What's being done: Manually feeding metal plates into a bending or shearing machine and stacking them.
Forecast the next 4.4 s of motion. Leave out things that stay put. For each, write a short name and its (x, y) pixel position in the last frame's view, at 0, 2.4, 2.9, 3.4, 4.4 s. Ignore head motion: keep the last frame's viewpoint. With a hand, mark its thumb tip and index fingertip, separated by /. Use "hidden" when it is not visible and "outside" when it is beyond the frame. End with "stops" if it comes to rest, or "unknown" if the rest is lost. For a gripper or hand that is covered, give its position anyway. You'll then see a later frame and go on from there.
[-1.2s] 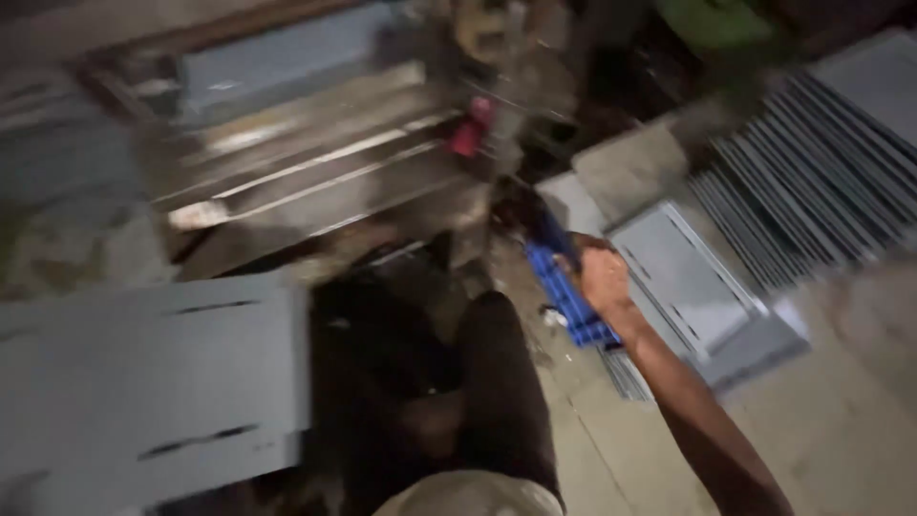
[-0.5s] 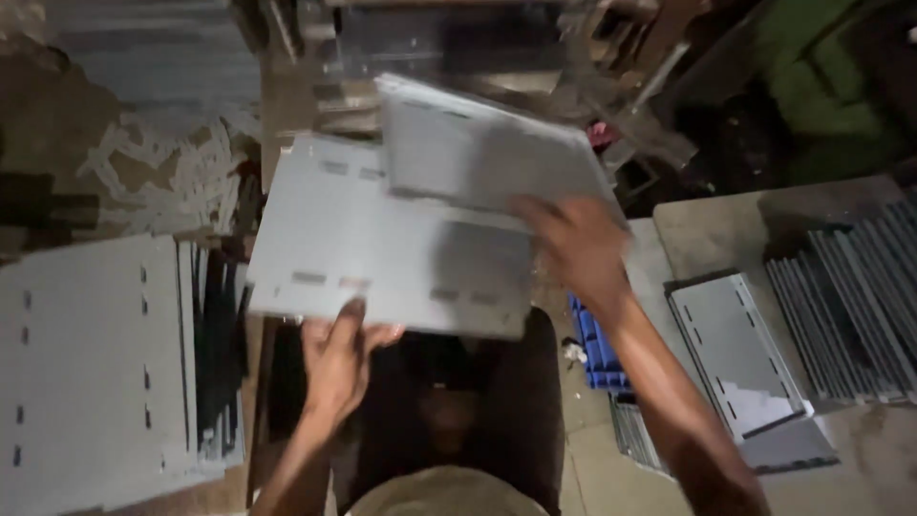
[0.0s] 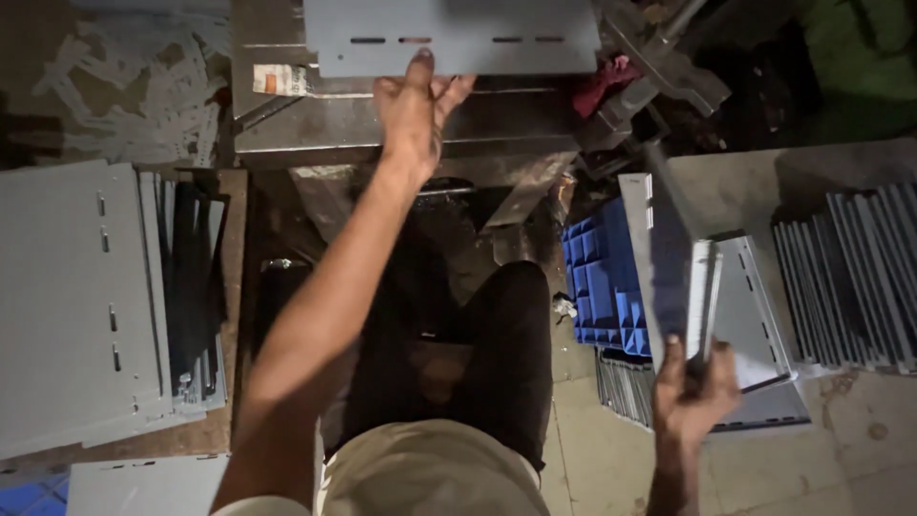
grey slotted metal plate: (679, 258) (735, 283) (728, 304) stops
grey slotted metal plate: (451, 26) hidden outside outside (622, 267)
grey slotted metal plate: (60, 304) hidden hidden (272, 252) (444, 31)
right hand: (678, 338)/(692, 335) (684, 308)/(709, 292) (569, 237)/(588, 222) (427, 35)/outside (623, 335)/(631, 345)

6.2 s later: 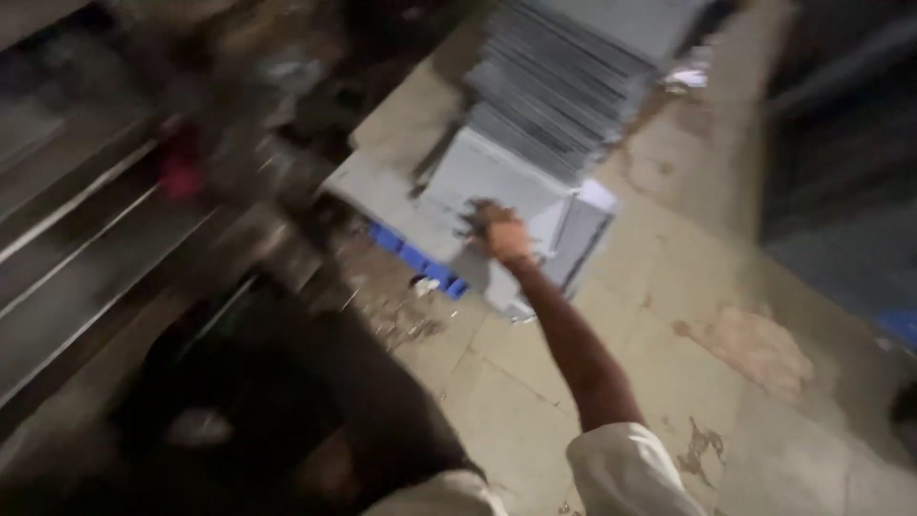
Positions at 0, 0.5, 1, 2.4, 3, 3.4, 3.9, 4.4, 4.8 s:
grey slotted metal plate: (499, 198) (479, 233) stops
right hand: (468, 241)/(465, 213) (401, 270)/(414, 234) (293, 393)/(288, 361) (311, 456)/(308, 434) (331, 433)/(326, 416) (330, 439)/(326, 421) (328, 446)/(324, 427) stops

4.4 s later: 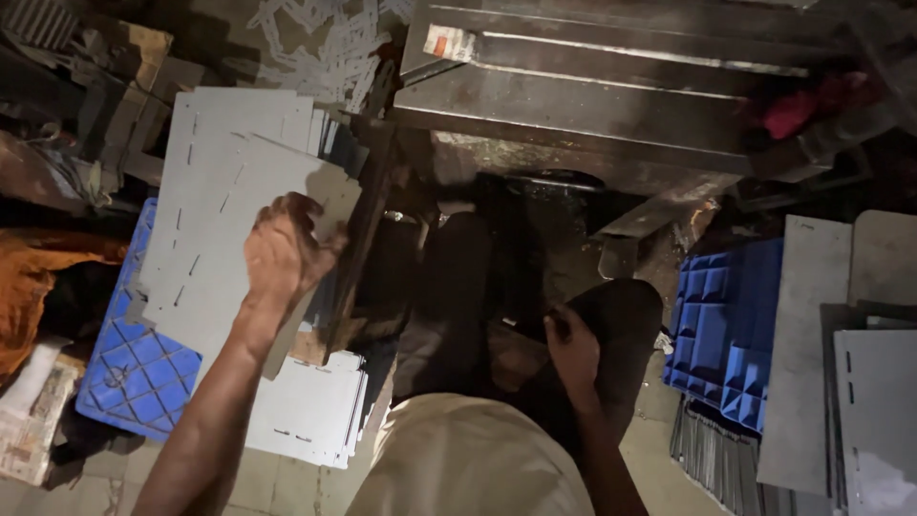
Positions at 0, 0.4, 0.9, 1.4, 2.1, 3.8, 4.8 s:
grey slotted metal plate: outside outside outside outside outside (696, 331) outside
grey slotted metal plate: (251, 251) (256, 248) (254, 261) (211, 152) (412, 208) hidden outside
left hand: (338, 227)/(313, 213) (317, 242)/(317, 220) (303, 305)/(268, 252) (151, 282)/(145, 268) (380, 248)/(380, 250) unknown
right hand: (548, 319)/(558, 306) (548, 320)/(558, 307) (548, 318)/(559, 306) (571, 273)/(580, 261) (613, 58)/(608, 16) (677, 400)/(688, 419) (882, 448)/(891, 435)

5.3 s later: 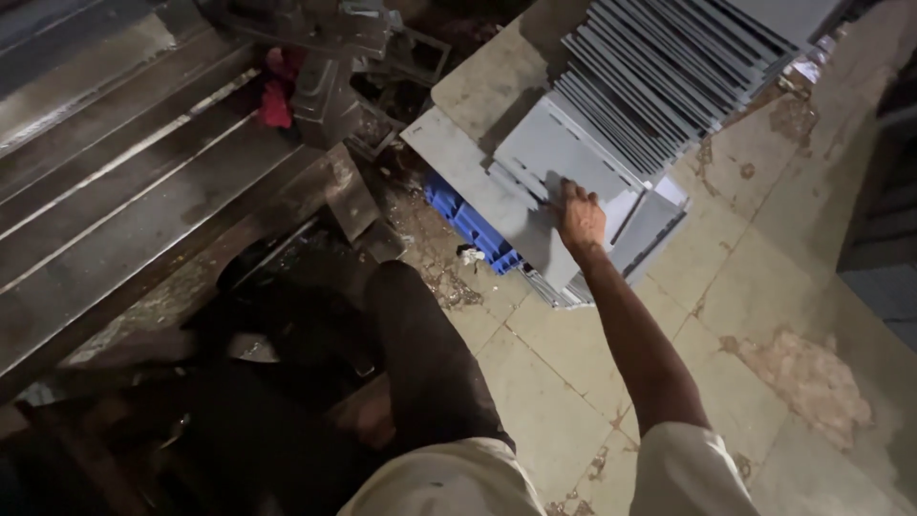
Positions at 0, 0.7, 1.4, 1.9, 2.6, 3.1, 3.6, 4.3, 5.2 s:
grey slotted metal plate: (567, 169) (507, 206) stops
right hand: (551, 208)/(565, 179) (189, 342)/(177, 301) (313, 415)/(304, 395) (326, 412)/(319, 397) (357, 381)/(356, 368) (357, 381)/(355, 368) (353, 384)/(349, 374) stops

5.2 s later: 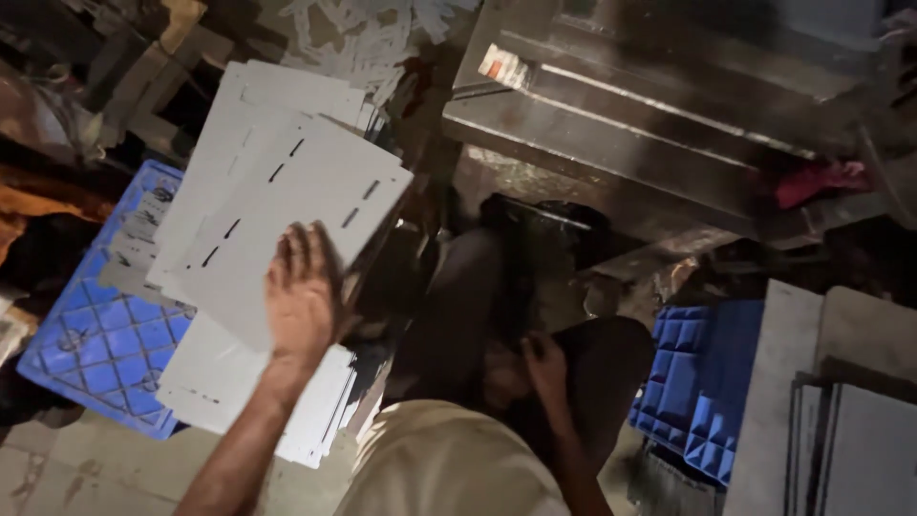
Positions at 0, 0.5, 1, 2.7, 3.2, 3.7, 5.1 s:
grey slotted metal plate: (774, 17) (774, 17) (753, 82) (753, 411) (750, 404) (742, 423) (878, 502)
grey slotted metal plate: (294, 229) (307, 191) (455, 237) hidden hidden hidden hidden
left hand: (348, 291)/(308, 225) (220, 283)/(208, 243) (408, 303)/(391, 283) unknown
right hand: (525, 340)/(531, 333) (632, 201)/(646, 189) (697, 153)/(694, 110) (708, 466)/(716, 475) (708, 456)/(714, 465) (701, 487)/(713, 495) (794, 478)/(842, 480)

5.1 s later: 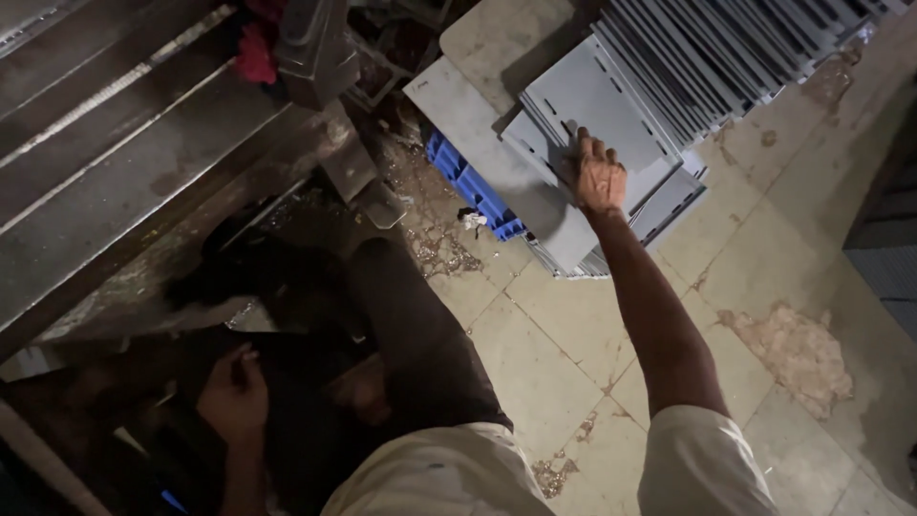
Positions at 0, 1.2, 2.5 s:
grey slotted metal plate: (599, 122) (589, 154) (582, 125)
right hand: (569, 163)/(582, 127) (586, 190)/(577, 155) (527, 142)/(565, 121)

